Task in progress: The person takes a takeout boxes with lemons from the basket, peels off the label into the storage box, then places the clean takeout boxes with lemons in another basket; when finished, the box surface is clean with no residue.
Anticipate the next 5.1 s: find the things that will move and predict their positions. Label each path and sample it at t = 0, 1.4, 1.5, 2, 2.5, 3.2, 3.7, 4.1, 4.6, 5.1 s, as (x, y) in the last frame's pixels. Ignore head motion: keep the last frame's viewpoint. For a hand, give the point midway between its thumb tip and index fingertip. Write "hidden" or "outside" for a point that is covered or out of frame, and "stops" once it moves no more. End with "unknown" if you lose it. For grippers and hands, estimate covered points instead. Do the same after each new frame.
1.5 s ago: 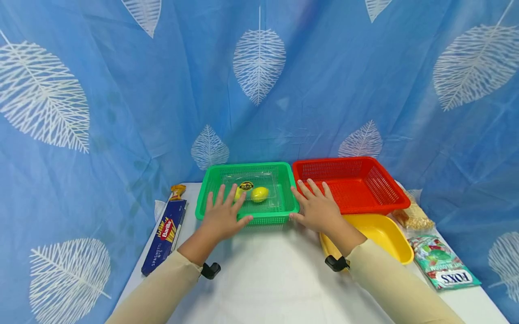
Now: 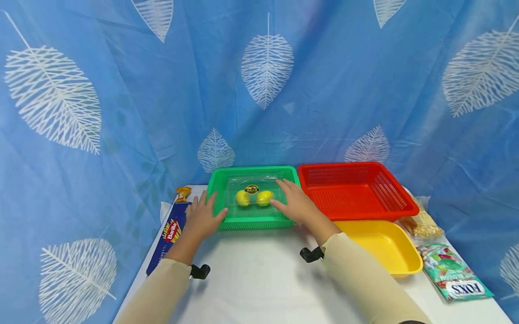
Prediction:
clear plastic takeout box with lemons: (255, 195) (254, 195) (254, 195) (253, 195) (253, 195) (255, 186) (257, 189) (256, 200) (260, 223) (268, 255)
round black and yellow sticker label: (252, 189) (253, 190) (253, 190) (252, 190) (252, 189) (254, 180) (256, 181) (257, 192) (261, 213) (269, 246)
right hand: (275, 191) (270, 187) (270, 187) (269, 187) (270, 186) (275, 179) (279, 180) (282, 191) (287, 210) (293, 237)

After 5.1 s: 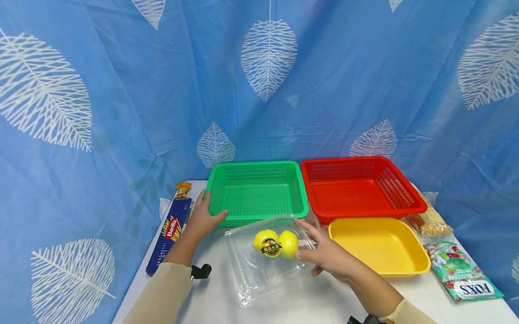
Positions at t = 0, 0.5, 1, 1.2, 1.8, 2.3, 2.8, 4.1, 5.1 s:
left hand: (218, 200) (217, 200) (218, 200) (217, 200) (215, 217) (250, 245) stops
right hand: (297, 238) (302, 247) (301, 243) (301, 243) (301, 244) (300, 244) (300, 244) (290, 239) (285, 248)

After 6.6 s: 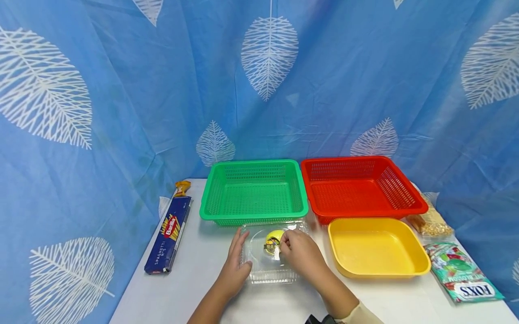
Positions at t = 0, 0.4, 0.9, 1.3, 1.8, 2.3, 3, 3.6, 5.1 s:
round black and yellow sticker label: (272, 246) (273, 245) (278, 240) (277, 242) (289, 238) (314, 230) (360, 231) (367, 234) (363, 245)
right hand: (287, 247) (287, 246) (290, 241) (290, 243) (302, 240) (327, 232) (371, 234) (378, 237) (379, 237)

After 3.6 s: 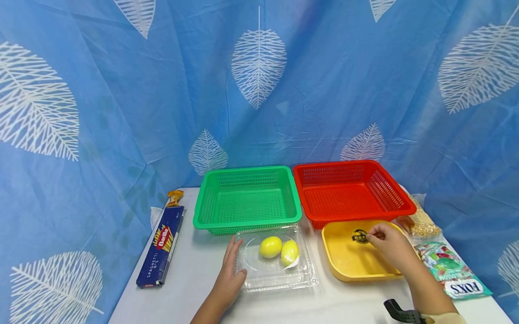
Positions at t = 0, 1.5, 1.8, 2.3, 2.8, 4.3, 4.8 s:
round black and yellow sticker label: (360, 237) (357, 248) stops
right hand: (371, 239) (372, 239) (390, 216) (397, 195) stops

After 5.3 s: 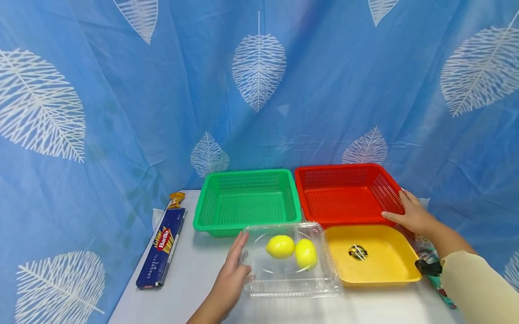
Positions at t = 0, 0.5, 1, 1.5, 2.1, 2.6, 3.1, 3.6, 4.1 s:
clear plastic takeout box with lemons: (289, 259) (300, 227) (307, 203) (319, 193) (332, 190) (343, 192) (337, 183) (340, 191) (352, 195)
left hand: (251, 248) (261, 217) (270, 193) (288, 180) (310, 175) (323, 177) (321, 171) (324, 180) (332, 188)

